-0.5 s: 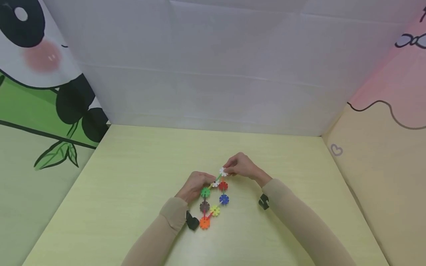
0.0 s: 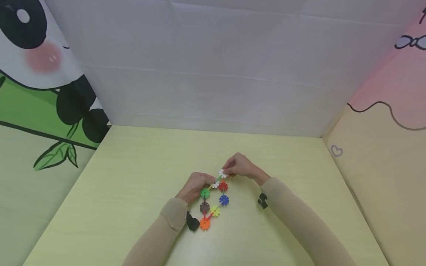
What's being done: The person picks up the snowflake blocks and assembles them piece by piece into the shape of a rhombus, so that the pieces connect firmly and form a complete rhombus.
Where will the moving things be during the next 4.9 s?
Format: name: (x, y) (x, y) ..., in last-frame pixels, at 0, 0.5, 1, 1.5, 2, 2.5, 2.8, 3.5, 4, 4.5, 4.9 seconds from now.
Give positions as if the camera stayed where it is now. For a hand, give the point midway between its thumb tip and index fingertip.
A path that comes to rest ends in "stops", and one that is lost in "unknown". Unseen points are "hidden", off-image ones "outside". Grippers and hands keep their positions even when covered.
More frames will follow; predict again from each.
left hand: (210, 180) (213, 179) (214, 174) stops
right hand: (217, 171) (218, 171) (215, 170) (219, 170) (221, 177) (216, 182) stops

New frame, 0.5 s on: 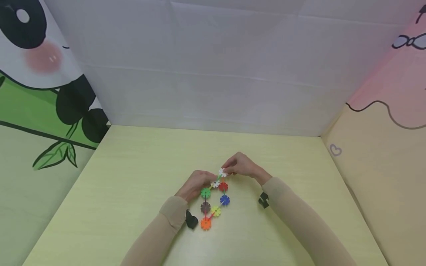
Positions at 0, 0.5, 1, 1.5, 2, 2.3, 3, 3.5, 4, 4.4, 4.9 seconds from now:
right hand: (217, 170) (214, 169) (218, 169) (221, 176) (215, 181) stops

